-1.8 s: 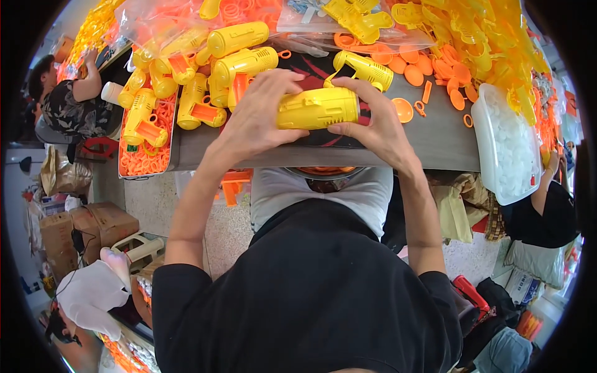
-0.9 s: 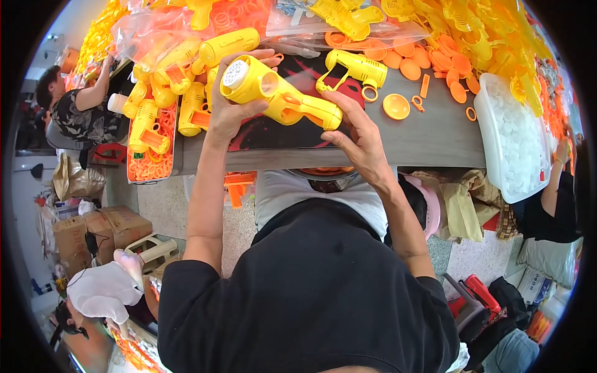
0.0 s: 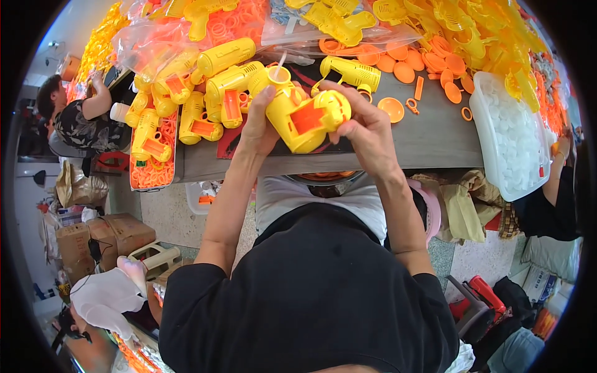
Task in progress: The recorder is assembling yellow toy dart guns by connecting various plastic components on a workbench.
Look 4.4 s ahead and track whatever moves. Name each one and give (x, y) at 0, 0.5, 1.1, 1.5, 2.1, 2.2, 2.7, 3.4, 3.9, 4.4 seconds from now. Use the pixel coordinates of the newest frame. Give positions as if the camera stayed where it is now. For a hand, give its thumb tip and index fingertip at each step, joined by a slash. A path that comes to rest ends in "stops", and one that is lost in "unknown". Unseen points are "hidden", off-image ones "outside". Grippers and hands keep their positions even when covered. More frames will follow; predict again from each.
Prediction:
yellow toy gun body: (300, 112) (284, 91) (280, 95) (276, 93) (309, 115) (304, 114) (311, 114) (293, 91) (310, 116) (297, 129)
left hand: (270, 86)/(289, 80) (282, 96)/(250, 53) (306, 109)/(284, 81) (299, 114)/(284, 76) (312, 134)/(298, 94) (313, 136)/(298, 96) (299, 116)/(290, 86) (303, 101)/(299, 79) (313, 135)/(316, 89) (316, 126)/(345, 112)
right hand: (331, 130)/(320, 89) (333, 119)/(335, 88) (320, 131)/(329, 100) (319, 140)/(331, 98) (338, 130)/(342, 95) (322, 137)/(331, 88) (336, 132)/(342, 89) (322, 142)/(329, 109) (345, 108)/(337, 95) (334, 119)/(329, 109)

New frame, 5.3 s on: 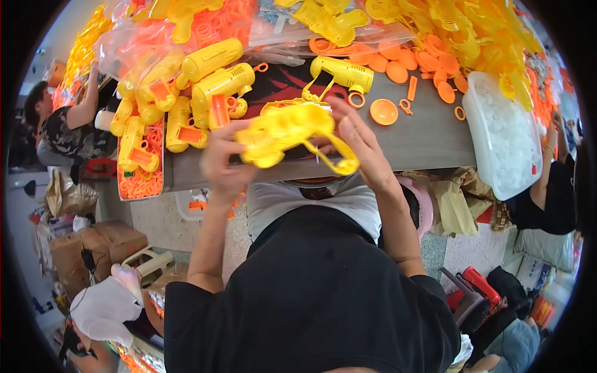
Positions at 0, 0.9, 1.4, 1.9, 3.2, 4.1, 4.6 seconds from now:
yellow toy gun body: (285, 104) (297, 119) (297, 119) (299, 119) (298, 122) (302, 123) (306, 124)
yellow gun shell half: (291, 133) (437, 106) stops
yellow gun shell half: hidden hidden (390, 11) (401, 0) (301, 117) (306, 119) (308, 122)
left hand: (257, 149)/(240, 146) (294, 151)/(288, 120) (294, 151)/(289, 119) (286, 148)/(286, 119) (295, 126)/(303, 92) (293, 130)/(313, 99) (292, 135)/(314, 99)
right hand: (350, 119)/(339, 98) (396, 81)/(397, 70) (388, 23)/(389, 13) (401, 9)/(397, 5) (331, 134)/(337, 93) (324, 134)/(328, 92) (323, 136)/(326, 94)

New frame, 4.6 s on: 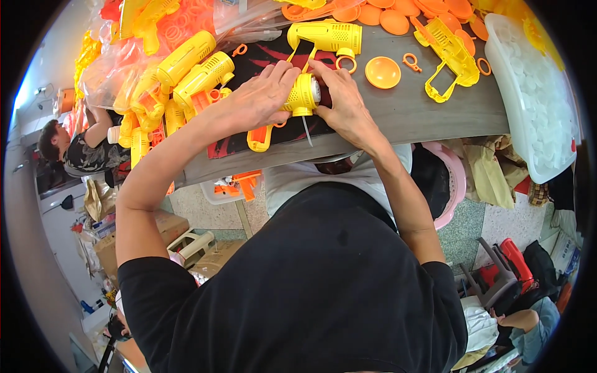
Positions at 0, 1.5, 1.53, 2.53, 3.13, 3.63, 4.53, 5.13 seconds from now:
yellow toy gun body: (291, 101) (268, 108) (268, 108) (233, 77) (242, 87) (243, 86) (285, 98) (296, 97)
left hand: (283, 113)/(298, 70) (271, 134)/(251, 94) (269, 135)/(248, 93) (241, 87)/(230, 54) (250, 112)/(235, 54) (241, 106)/(240, 58) (297, 119)/(271, 77) (315, 125)/(284, 78)
right hand: (318, 109)/(311, 61) (293, 113)/(285, 70) (292, 116)/(285, 70) (289, 117)/(286, 72) (307, 107)/(298, 70) (296, 121)/(295, 82) (300, 124)/(306, 52) (299, 127)/(288, 70)

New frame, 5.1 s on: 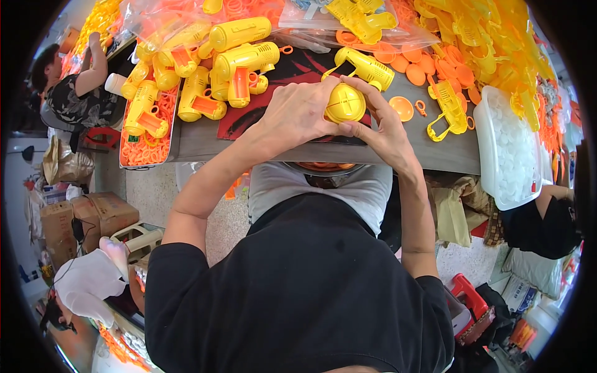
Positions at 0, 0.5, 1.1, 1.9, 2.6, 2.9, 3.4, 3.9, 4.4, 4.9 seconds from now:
yellow toy gun body: (343, 104) (347, 103) (328, 102) (327, 96) (343, 99) (346, 100) (365, 110) (345, 98) (351, 105) (345, 107)
red-handled screwdriver: hidden hidden (544, 191) (551, 170) (401, 100) (388, 95) (376, 98) (447, 122) (404, 115) (407, 114)
left hand: (352, 131)/(335, 87) (352, 124)/(337, 88) (323, 116)/(330, 75) (334, 117)/(331, 76) (340, 121)/(330, 85) (342, 121)/(332, 85) (349, 125)/(350, 92) (339, 119)/(332, 82) (343, 123)/(338, 85) (338, 124)/(338, 90)
right hand: (341, 128)/(345, 82) (344, 119)/(347, 79) (440, 151)/(441, 133) (553, 184)/(554, 183) (418, 120)/(404, 97) (415, 114)/(403, 96) (397, 122)/(393, 106) (472, 145)/(464, 130) (422, 132)/(416, 116) (438, 132)/(428, 116)

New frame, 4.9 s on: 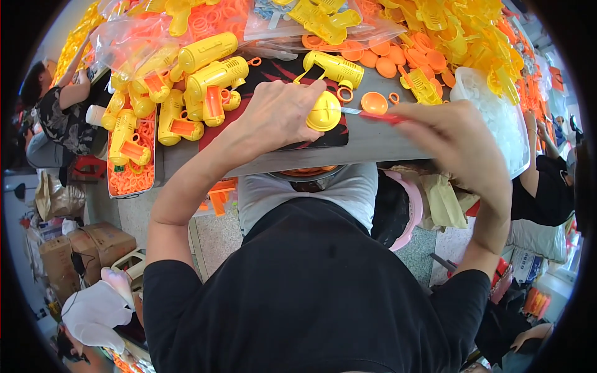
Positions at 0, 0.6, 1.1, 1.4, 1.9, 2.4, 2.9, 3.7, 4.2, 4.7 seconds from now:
yellow toy gun body: (323, 111) (306, 106) (314, 97) (310, 111) (275, 99) (281, 100) (278, 108) (283, 109) (299, 124) (291, 127)
red-handled screwdriver: (378, 116) (518, 150) (516, 161) stops
left hand: (318, 129)/(314, 95) (306, 127)/(309, 85) (289, 102)/(285, 75) (305, 139)/(312, 75) (281, 115)/(270, 73) (283, 126)/(280, 73) (283, 132)/(281, 83) (282, 129)/(283, 73) (305, 121)/(341, 99) (308, 130)/(340, 119)
right hand: (418, 126)/(407, 112) (515, 156)/(519, 154) (350, 124)/(358, 84) (326, 126)/(328, 67) (336, 123)/(331, 96) (337, 132)/(341, 106) (329, 139)/(330, 112) (330, 143)/(326, 124) (339, 108)/(325, 99) (334, 122)/(324, 113)

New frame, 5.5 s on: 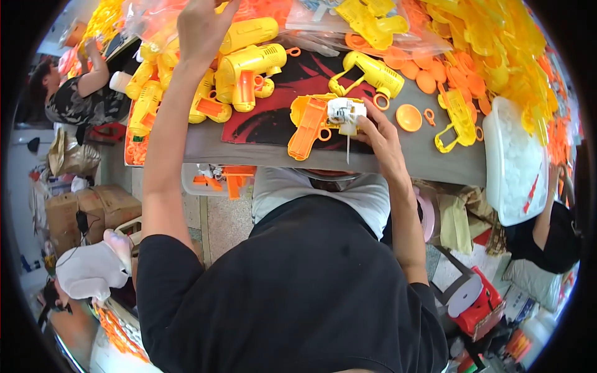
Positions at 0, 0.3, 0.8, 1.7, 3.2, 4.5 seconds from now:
yellow toy gun body: (315, 117) (327, 116) (323, 99) (362, 91) (446, 228) hidden
yellow gun shell half: (222, 7) (293, 35) (297, 51) stops
white mechanism with orange trigger: (341, 114) (352, 102) (352, 105) hidden (364, 93) (364, 93)
left hand: (238, 3)/outside (303, 82)/(304, 70) (313, 98)/(312, 91) (342, 85)/(328, 56) (423, 230)/(432, 223) (415, 194)/(425, 185)
right hand: (361, 118)/(361, 103) (354, 123)/(365, 93) (353, 118)/(363, 92) (386, 95)/(386, 87) (446, 246)/(455, 241) (468, 197)/(468, 191)

